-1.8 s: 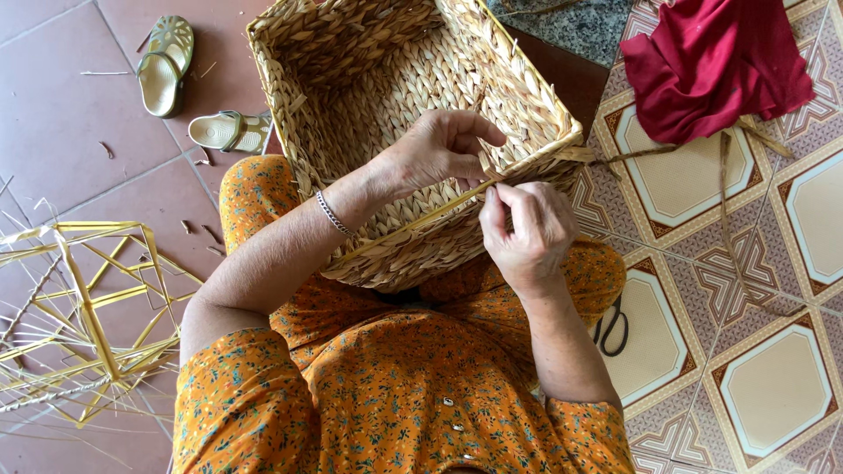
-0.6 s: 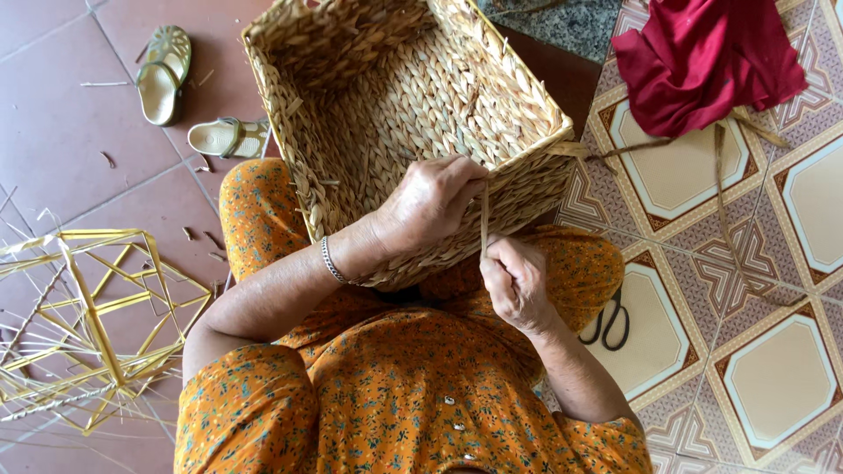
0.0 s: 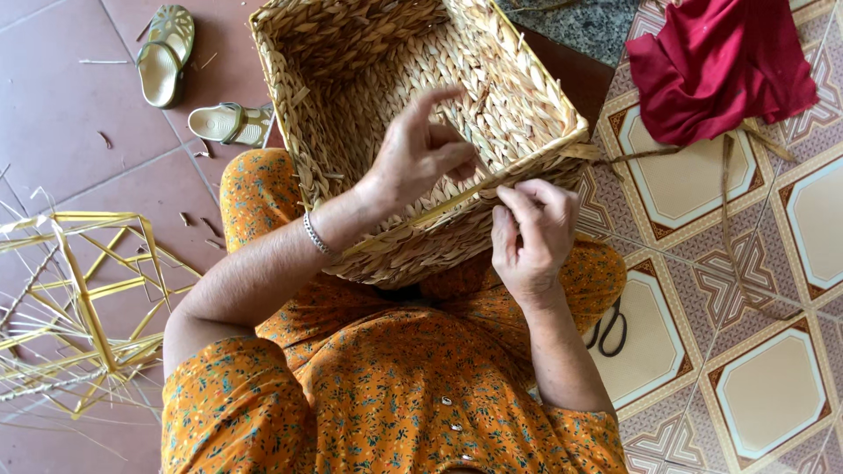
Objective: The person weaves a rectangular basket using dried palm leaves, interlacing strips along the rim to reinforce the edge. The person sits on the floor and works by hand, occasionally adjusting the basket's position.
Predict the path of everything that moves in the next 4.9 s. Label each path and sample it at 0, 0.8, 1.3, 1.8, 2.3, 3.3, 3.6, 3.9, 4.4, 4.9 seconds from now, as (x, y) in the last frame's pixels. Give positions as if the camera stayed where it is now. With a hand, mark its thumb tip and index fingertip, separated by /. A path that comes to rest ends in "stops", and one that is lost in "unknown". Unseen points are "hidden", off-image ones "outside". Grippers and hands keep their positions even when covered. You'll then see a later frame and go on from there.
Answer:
short dried leaf strip: (482, 169) (483, 165) (487, 174) (484, 174) (499, 208) (476, 173) (472, 160) (484, 182) (485, 183) (481, 206)
left hand: (464, 144)/(469, 122) (469, 153)/(477, 148) (483, 177)/(490, 168) (483, 171)/(488, 167) (477, 201)/(490, 167) (467, 159)/(477, 156) (472, 145)/(473, 132) (476, 175)/(485, 170) (484, 173)/(489, 171) (476, 200)/(475, 183)
right hand: (498, 201)/(503, 187) (481, 208)/(493, 188) (486, 201)/(504, 183) (487, 184)/(499, 190) (515, 225)/(518, 227) (503, 197)/(503, 179) (496, 198)/(498, 182) (495, 202)/(498, 184) (493, 191)/(509, 184) (484, 222)/(494, 230)

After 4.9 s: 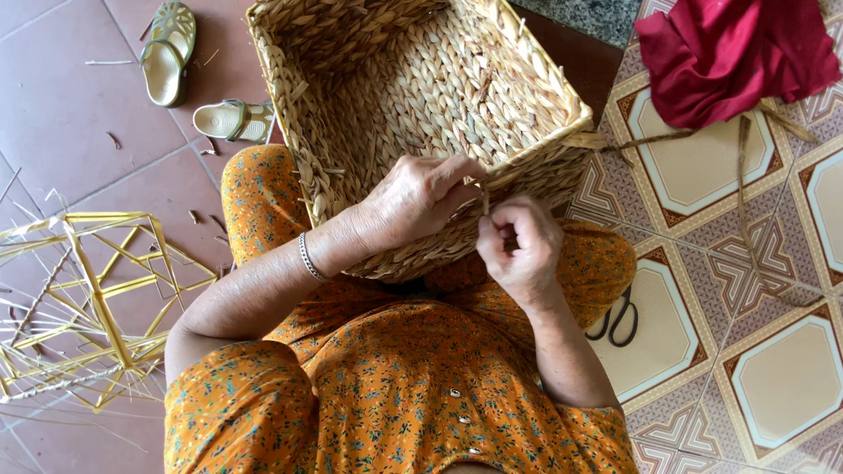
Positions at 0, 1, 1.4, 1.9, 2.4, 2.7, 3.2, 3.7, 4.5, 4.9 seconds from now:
woven rectangular basket: (414, 121) (439, 122) (434, 124) (424, 127) (416, 123) (408, 123) (407, 123) (405, 123) (400, 129) (397, 129)
short dried leaf strip: (483, 198) hidden hidden (465, 224) stops
long dried leaf strip: (587, 140) (606, 128) (618, 144) (665, 179) (636, 192) (583, 176) (562, 178) (568, 173) (424, 144) (456, 142)
left hand: (478, 191)/(477, 174) (476, 186)/(476, 185) (451, 204)/(448, 203) (453, 168)/(441, 183) (529, 146)/(520, 144) (522, 148)/(514, 141) (523, 150)/(517, 144) (528, 149)/(523, 142) (329, 132)/(320, 112) (432, 122)/(445, 97)
right hand: (488, 214)/(498, 221) (620, 126)/(644, 132) (645, 133)/(664, 137) (788, 154)/(783, 131) (774, 121)/(770, 110) (598, 137)/(591, 135) (545, 140)/(542, 142) (546, 138)/(543, 140) (584, 138)/(566, 138) (535, 184)/(553, 144)

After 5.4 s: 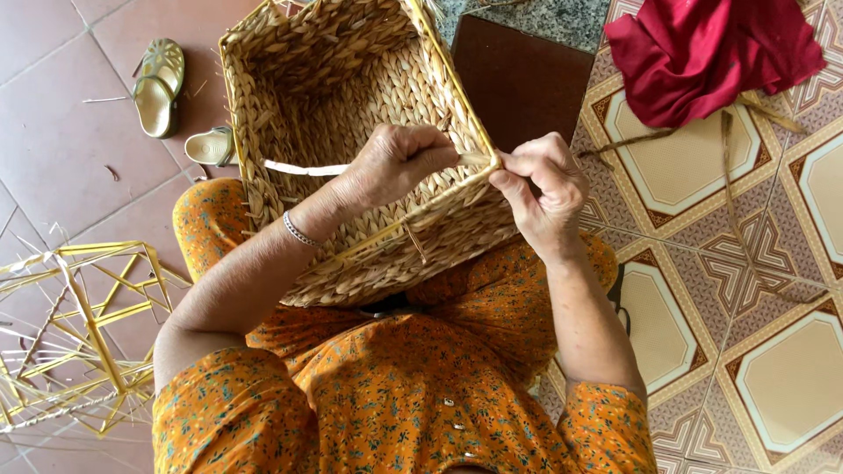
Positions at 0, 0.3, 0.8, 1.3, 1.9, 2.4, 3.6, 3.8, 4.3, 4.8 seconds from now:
woven rectangular basket: (365, 147) (369, 152) (370, 154) (370, 158) (363, 150) (351, 151) (369, 178) (369, 178) (376, 179) (392, 143)
black scissors: (620, 303) (614, 305) (610, 307) (629, 315) (576, 183) (580, 190) (614, 314) stops
long dried leaf strip: (362, 166) (355, 169) (370, 165) (401, 162) (411, 158) (415, 166) (363, 174) (393, 195) (552, 317) (523, 190)
left hand: (454, 161)/(453, 161) (439, 166)/(439, 172) (417, 155)/(413, 157) (391, 165)/(388, 167) (401, 157)/(395, 162) (406, 161)/(400, 167) (325, 135)/(306, 95) (343, 187)/(329, 171) (383, 257)/(377, 236) (385, 155)/(384, 163)
right hand: (486, 172)/(498, 163) (593, 182)/(591, 185) (587, 304)/(612, 299) (617, 286)/(629, 278) (573, 238)/(566, 143) (560, 216)/(581, 150) (625, 283)/(637, 281) (539, 305)/(539, 279) (665, 292)/(626, 293) (530, 204)/(530, 198)

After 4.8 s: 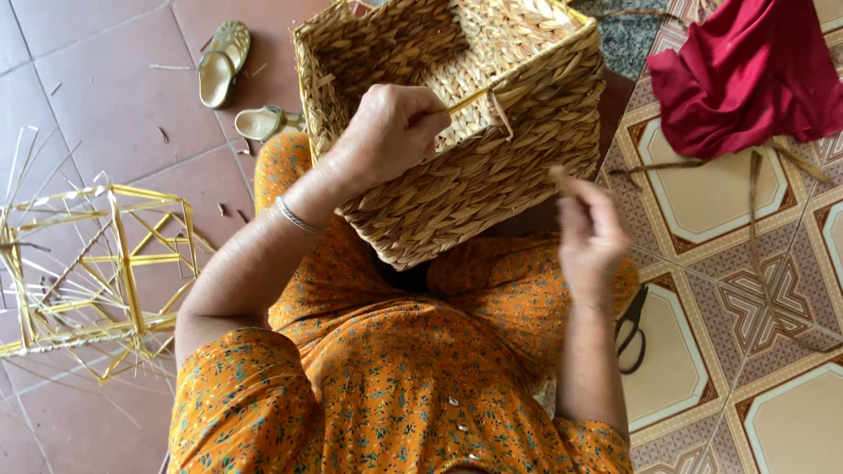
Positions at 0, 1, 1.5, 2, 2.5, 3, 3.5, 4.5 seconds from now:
long dried leaf strip: (562, 180) (523, 201) (520, 158) (526, 164) (521, 180) (535, 229) (519, 168) (521, 220)
left hand: (444, 124)/(440, 132) (520, 138)/(503, 146) (499, 151)/(492, 143) (499, 148)/(496, 141) (491, 153)/(495, 153) (496, 148)/(493, 147) (502, 146)/(497, 143) (507, 143)/(499, 151)
right hand: (568, 194)/(568, 188) (522, 190)/(525, 180) (521, 165)/(527, 148) (528, 161)/(535, 147) (521, 164)/(517, 143) (533, 164)/(532, 151) (521, 160)/(519, 141) (521, 158)/(522, 143)

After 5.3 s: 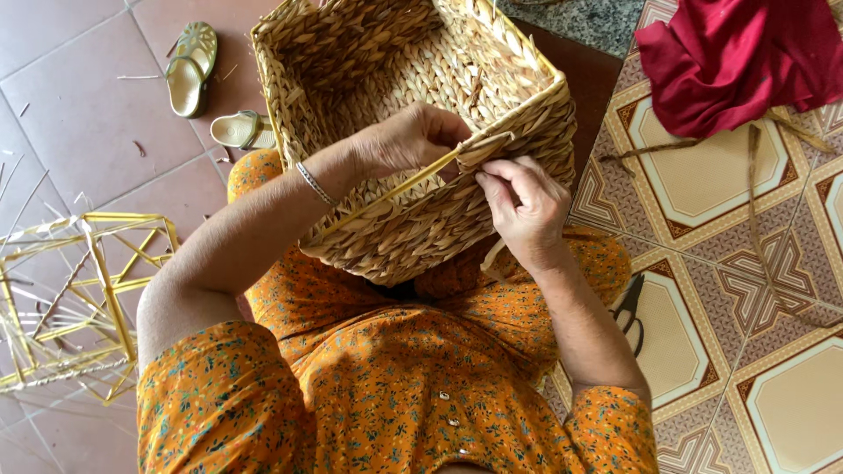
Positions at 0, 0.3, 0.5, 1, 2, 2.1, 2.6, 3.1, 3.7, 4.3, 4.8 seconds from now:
long dried leaf strip: (497, 244) (505, 248) (509, 250) (473, 183) (546, 183) (538, 178) (552, 239) (560, 239) (546, 233) (566, 241) (557, 239)
left hand: (464, 166)/(479, 154) (466, 159)/(474, 158) (459, 159)/(461, 167) (439, 178)/(446, 186) (487, 170)/(484, 155) (489, 164)/(479, 152) (482, 158)/(482, 149) (479, 161)/(487, 145) (482, 166)/(491, 147) (480, 169)/(494, 153) (474, 167)/(482, 157)
right hand: (483, 172)/(490, 167) (487, 178)/(491, 171) (486, 176)/(491, 170) (478, 190)/(485, 188) (565, 191)/(562, 179) (550, 182)/(548, 176) (509, 170)/(503, 160) (503, 171)/(499, 156) (505, 168)/(507, 164) (511, 162)/(508, 158) (497, 164)/(496, 157)

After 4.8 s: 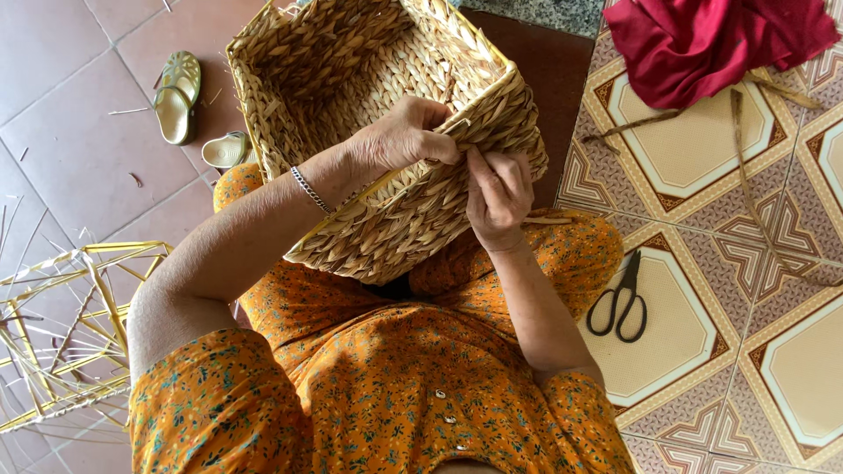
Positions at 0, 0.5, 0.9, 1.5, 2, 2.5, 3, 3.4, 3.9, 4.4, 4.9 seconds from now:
long dried leaf strip: (537, 220) (543, 220) (510, 169) (488, 164) (496, 180) (509, 258) (489, 224) (445, 169) (474, 191) (477, 178) (469, 182)
left hand: (449, 158)/(457, 148) (456, 156)/(462, 150) (447, 137)/(467, 132) (432, 133)/(440, 141) (425, 168)/(428, 178) (429, 171)/(432, 175) (439, 172)/(447, 168) (440, 174)/(434, 155) (433, 162)/(445, 156) (438, 156)/(451, 150) (430, 159)/(441, 146)
right hand: (471, 153)/(468, 145) (475, 157)/(473, 150) (479, 153)/(485, 153) (489, 170)/(490, 167) (497, 195)/(502, 183) (512, 278)/(508, 254) (501, 243)/(508, 252) (451, 175)/(459, 196) (507, 163)/(498, 170) (468, 180)/(469, 170) (461, 189)/(444, 175)

